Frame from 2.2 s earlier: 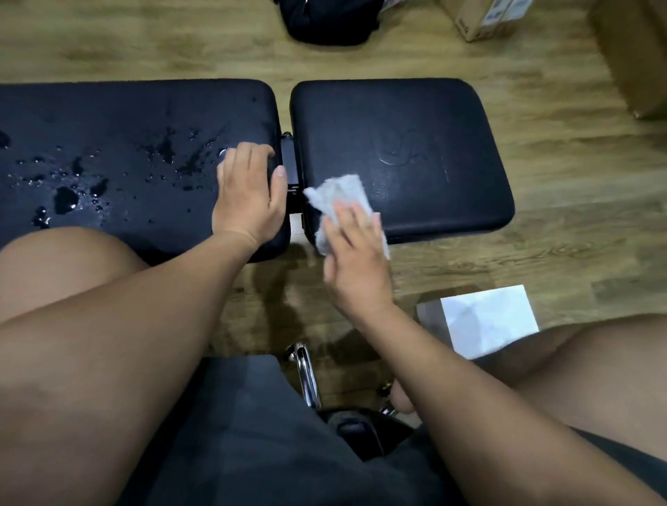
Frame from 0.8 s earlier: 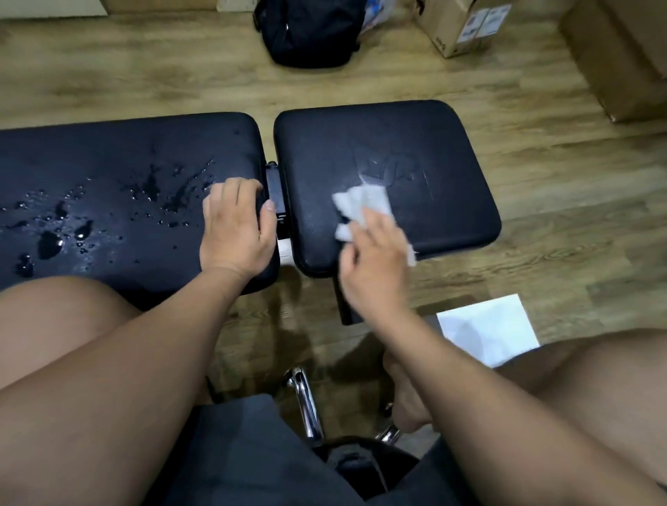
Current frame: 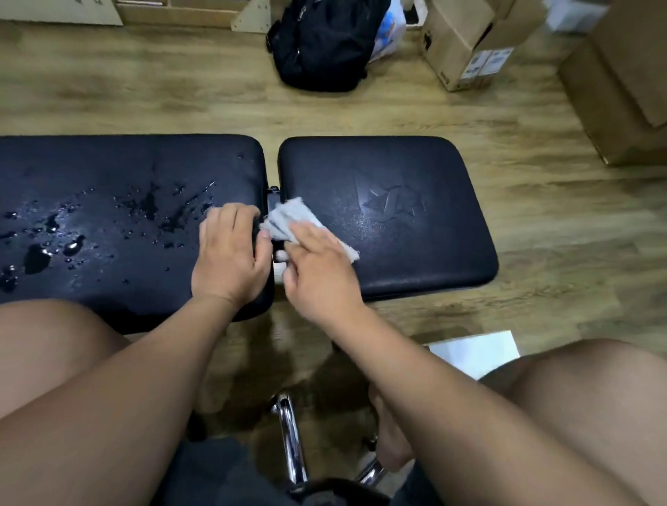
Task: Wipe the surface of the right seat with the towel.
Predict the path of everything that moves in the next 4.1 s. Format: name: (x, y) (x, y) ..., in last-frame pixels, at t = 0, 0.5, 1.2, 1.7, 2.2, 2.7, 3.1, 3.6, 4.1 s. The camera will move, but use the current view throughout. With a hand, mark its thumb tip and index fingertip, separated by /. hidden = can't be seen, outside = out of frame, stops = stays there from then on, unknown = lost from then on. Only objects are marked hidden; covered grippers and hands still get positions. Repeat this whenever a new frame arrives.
small white towel: (297, 224) (443, 177) (268, 144) (331, 139) (398, 135) (301, 135) (454, 149) (481, 227) (487, 263)
right hand: (292, 265)/(289, 252) (418, 200)/(415, 198) (278, 157)/(267, 149) (275, 157)/(280, 163) (386, 120)/(391, 130) (305, 138)/(312, 139) (447, 142)/(440, 146) (482, 215)/(477, 232) (478, 297)/(483, 272)

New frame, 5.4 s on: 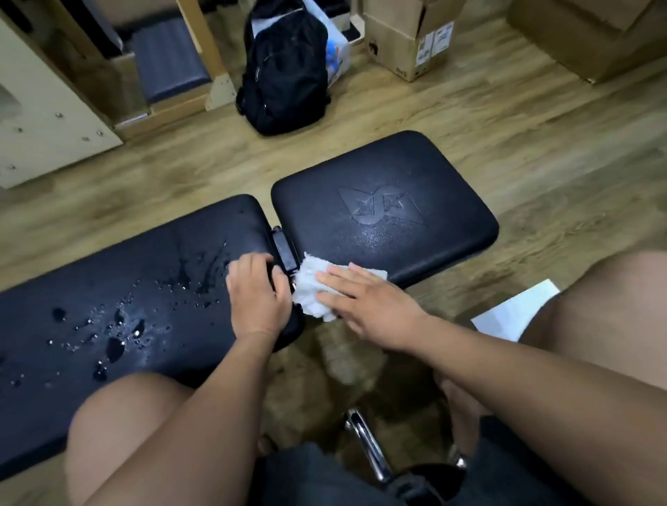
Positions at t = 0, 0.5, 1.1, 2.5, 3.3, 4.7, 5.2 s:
small white towel: (320, 286) (446, 227) (441, 236) (405, 186) (274, 208) (357, 317) (254, 289)
left hand: (275, 271)/(273, 267) (275, 270)/(272, 267) (276, 269)/(274, 269) (276, 268)/(271, 268) (278, 269)/(271, 267) (239, 314)/(242, 310) (218, 305)/(252, 318)
right hand: (345, 312)/(323, 296) (461, 262)/(429, 223) (456, 281)/(436, 249) (415, 202)/(415, 190) (291, 212)/(281, 197) (345, 312)/(360, 307) (256, 287)/(244, 281)

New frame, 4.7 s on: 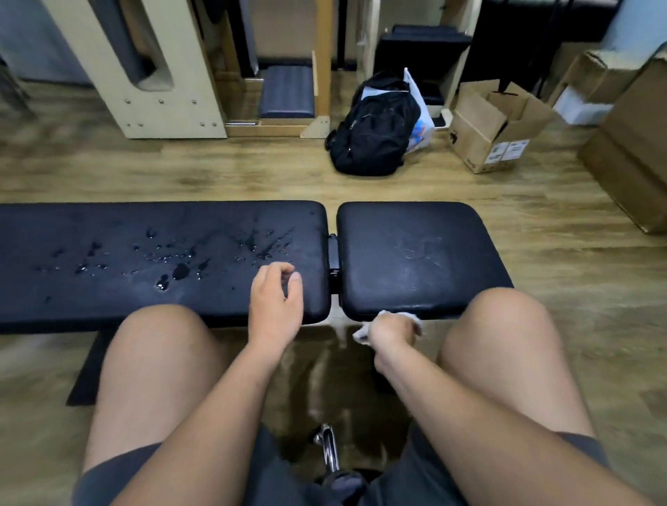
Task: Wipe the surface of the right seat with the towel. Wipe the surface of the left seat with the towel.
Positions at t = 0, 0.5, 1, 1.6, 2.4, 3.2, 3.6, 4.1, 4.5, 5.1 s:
small white towel: (373, 328) (316, 259) (318, 280) (330, 275) (309, 298) (320, 264) (317, 206) (321, 211) (313, 230) (323, 275)
left hand: (291, 277)/(293, 277) (281, 263)/(299, 285) (304, 270)/(304, 282) (288, 260)/(311, 268) (305, 286)/(301, 271) (313, 291)/(317, 269) (313, 290)/(314, 269) (313, 293)/(314, 268) (315, 294)/(316, 271) (281, 331)/(289, 290)
right hand: (366, 317)/(377, 321) (319, 257)/(310, 251) (322, 269)/(319, 279) (347, 250)/(346, 246) (316, 288)/(310, 280) (331, 269)/(324, 270) (325, 205)/(326, 202) (331, 212)/(332, 209) (331, 238)/(322, 233) (331, 274)/(328, 279)

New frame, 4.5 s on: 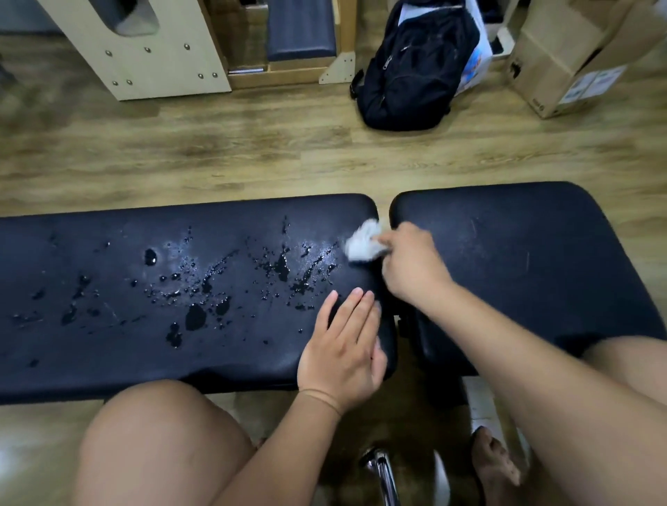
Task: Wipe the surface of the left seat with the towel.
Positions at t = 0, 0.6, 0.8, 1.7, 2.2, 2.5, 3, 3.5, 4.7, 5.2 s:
small white towel: (365, 242) (387, 317) (393, 361) (351, 463) (316, 403) (329, 437) (297, 503) outside outside (359, 505)
left hand: (375, 340)/(372, 303) (337, 404)/(343, 342) (347, 406)/(347, 341) (359, 503)/(353, 477) (276, 382)/(281, 372) (293, 427)/(278, 395) (276, 489)/(283, 463) (243, 472)/(260, 479) outside/(378, 460) outside/(374, 469)
right hand: (392, 255)/(377, 245) (400, 315)/(396, 323) (404, 372)/(401, 372) (371, 467)/(359, 483) (345, 367)/(338, 384) (355, 398)/(346, 393) outside/(327, 495) outside/(334, 500) (348, 465)/(340, 458) (366, 453)/(373, 415)

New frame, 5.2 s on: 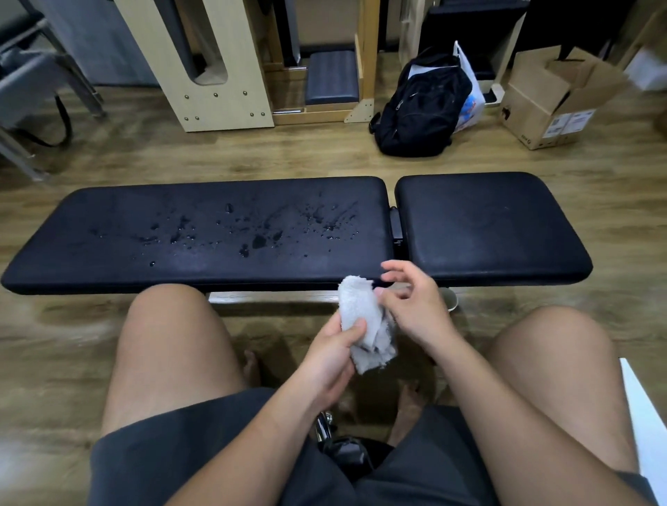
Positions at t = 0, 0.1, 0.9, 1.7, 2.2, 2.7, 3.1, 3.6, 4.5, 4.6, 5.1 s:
small white towel: (367, 323) (364, 316) (369, 196) (367, 213) (354, 224) (352, 190) (346, 198) (339, 193) (342, 259) (341, 257) (328, 190)
left hand: (369, 322)/(377, 305) (372, 318)/(375, 297) (334, 305)/(328, 270) (332, 283)/(327, 247) (311, 280)/(303, 247) (312, 294)/(306, 254) (303, 290)/(307, 254) (302, 303)/(308, 257) (309, 308)/(310, 260) (310, 304)/(312, 259) (310, 295)/(311, 252)
right hand: (372, 292)/(377, 270) (368, 290)/(373, 278) (370, 206)/(368, 189) (363, 228)/(362, 209) (352, 245)/(353, 234) (350, 200)/(352, 192) (345, 222)/(345, 210) (349, 229)/(336, 198) (334, 280)/(337, 259) (333, 275)/(335, 252) (329, 202)/(328, 191)

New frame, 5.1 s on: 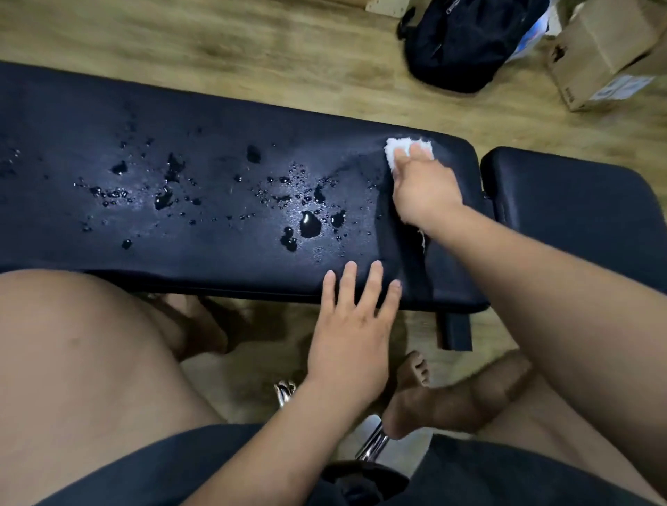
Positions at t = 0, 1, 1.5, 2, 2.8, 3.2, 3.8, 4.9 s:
small white towel: (407, 153) (405, 241) (400, 135) (405, 280) (382, 138) (379, 276) (363, 140) (351, 116)
left hand: (390, 329)/(400, 267) (371, 354)/(379, 293) (369, 345)/(377, 287) (371, 349)/(378, 305) (365, 323)/(359, 291) (349, 314)/(344, 262) (356, 311)/(343, 258) (296, 299)/(281, 251)
right hand: (407, 174)/(403, 152) (402, 266)/(396, 223) (398, 163)/(390, 130) (406, 329)/(393, 284) (377, 159)/(373, 142) (363, 303)/(364, 267) (362, 138)/(360, 130) (338, 131)/(344, 114)

